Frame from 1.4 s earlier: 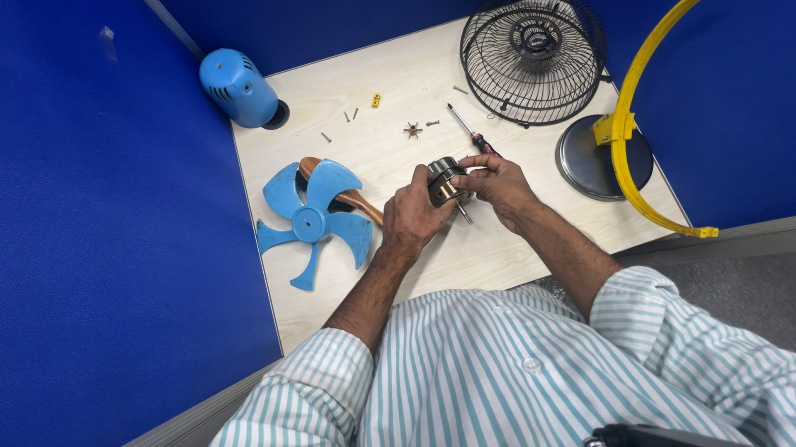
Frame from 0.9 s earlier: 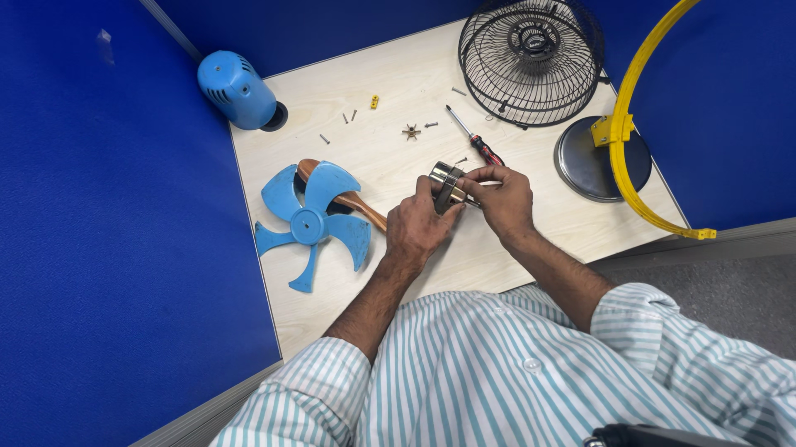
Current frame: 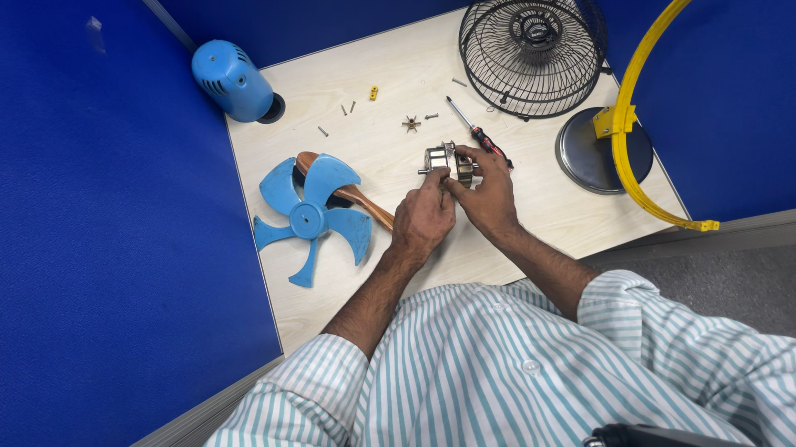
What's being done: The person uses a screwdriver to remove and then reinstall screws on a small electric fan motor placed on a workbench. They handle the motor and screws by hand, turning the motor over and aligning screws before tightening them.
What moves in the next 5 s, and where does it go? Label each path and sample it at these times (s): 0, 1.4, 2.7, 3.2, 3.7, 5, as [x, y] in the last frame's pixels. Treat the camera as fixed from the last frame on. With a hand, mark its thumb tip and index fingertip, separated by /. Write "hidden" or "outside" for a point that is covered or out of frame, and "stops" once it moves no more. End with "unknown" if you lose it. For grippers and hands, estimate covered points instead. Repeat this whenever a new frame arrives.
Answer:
left hand: [445, 196]/[444, 173] [436, 186]/[428, 176] [418, 138]/[434, 121] [431, 160]/[418, 144] [444, 182]/[434, 168] [452, 167]/[441, 172]
right hand: [449, 184]/[460, 150] [473, 161]/[465, 146] [435, 177]/[433, 168] [477, 162]/[480, 160] [479, 174]/[480, 173] [469, 169]/[473, 170]

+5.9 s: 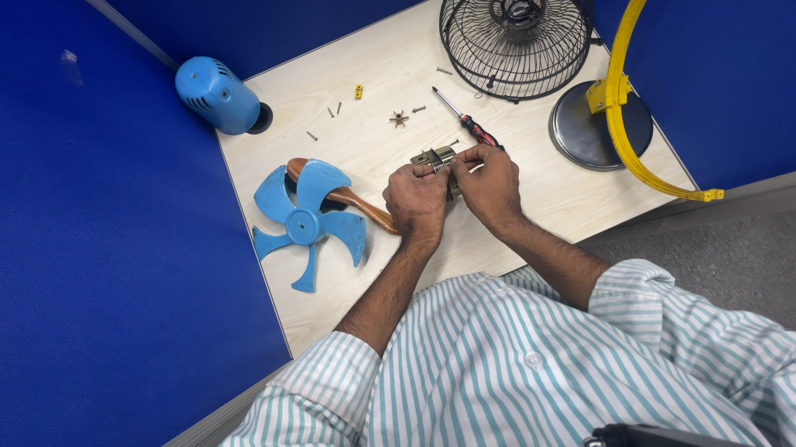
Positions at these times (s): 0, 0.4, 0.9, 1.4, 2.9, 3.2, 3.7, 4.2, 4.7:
screwdriver with red and black handle: [464, 119] [464, 119] [464, 119] [464, 119] [464, 119] [464, 119] [464, 119] [465, 124] [483, 127]
left hand: [445, 172]/[433, 177] [445, 171]/[436, 179] [442, 176]/[430, 178] [423, 180]/[421, 175] [436, 182]/[425, 167] stops
right hand: [456, 164]/[459, 166] [456, 166]/[462, 170] [454, 168]/[461, 172] [435, 181]/[455, 164] [448, 189]/[441, 165] [447, 183]/[439, 165] [448, 180]/[439, 166] [485, 161]/[477, 149] [501, 164]/[508, 132]

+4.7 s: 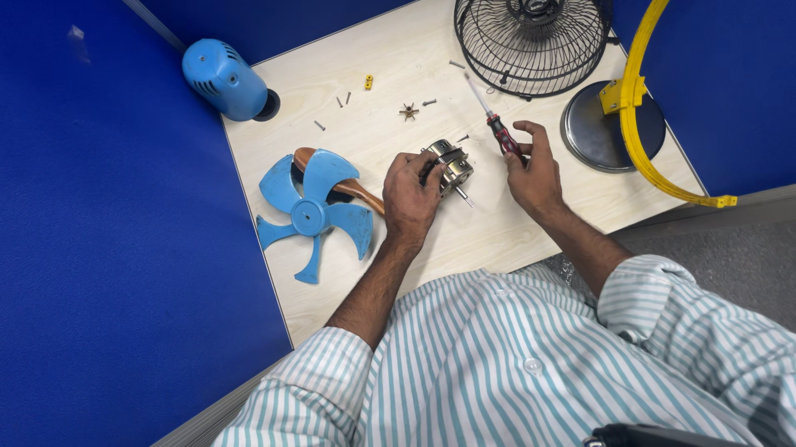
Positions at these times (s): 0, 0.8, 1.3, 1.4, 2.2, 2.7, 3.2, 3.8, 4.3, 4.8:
screwdriver with red and black handle: [493, 119] [499, 184] [496, 211] [496, 210] [497, 210] [498, 211] [498, 209] [498, 208] [498, 207] [495, 202]
right hand: [509, 157]/[518, 126] [504, 207]/[512, 180] [506, 230]/[507, 208] [505, 229]/[506, 207] [504, 233]/[511, 213] [500, 232]/[508, 213] [501, 235]/[509, 214] [503, 230]/[511, 215] [506, 228]/[514, 215] [502, 223]/[509, 209]

